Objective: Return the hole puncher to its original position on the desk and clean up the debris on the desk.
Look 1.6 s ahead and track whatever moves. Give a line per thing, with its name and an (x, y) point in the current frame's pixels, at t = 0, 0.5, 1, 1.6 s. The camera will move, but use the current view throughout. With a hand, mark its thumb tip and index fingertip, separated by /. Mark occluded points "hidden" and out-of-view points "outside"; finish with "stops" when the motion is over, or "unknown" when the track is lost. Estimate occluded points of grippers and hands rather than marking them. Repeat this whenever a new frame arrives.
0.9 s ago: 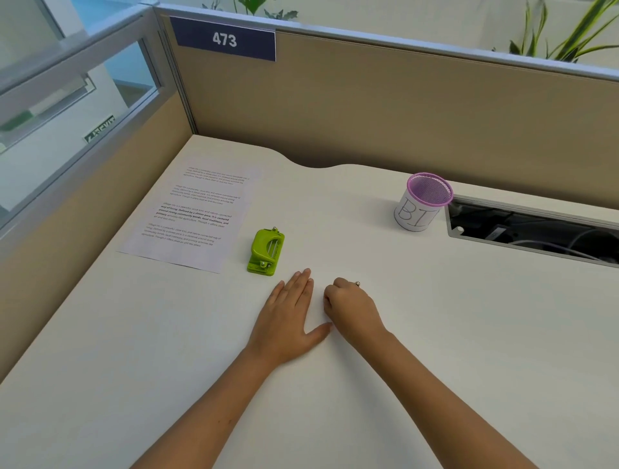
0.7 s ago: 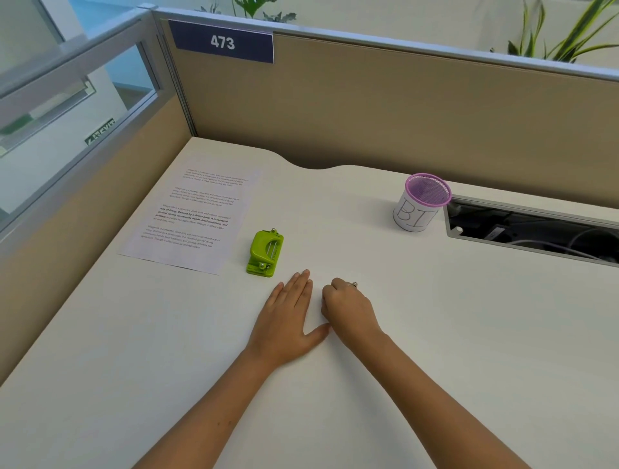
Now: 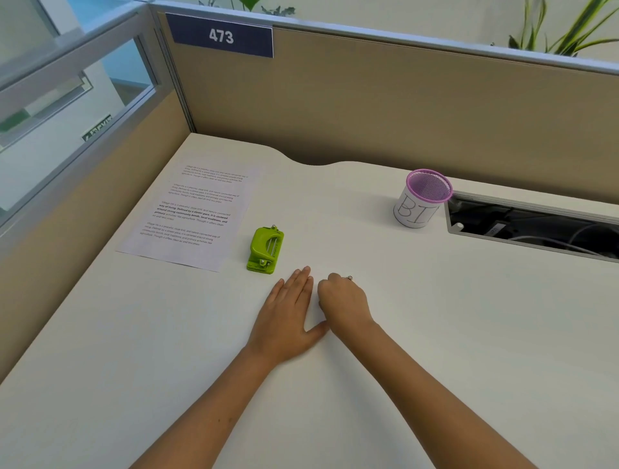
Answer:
left hand: (328, 317)/(311, 274) (329, 319)/(309, 274) (330, 317)/(310, 274) (336, 325)/(311, 286)
right hand: (334, 298)/(327, 295) (357, 277)/(354, 284) (450, 177)/(447, 182) (489, 203)/(485, 213)

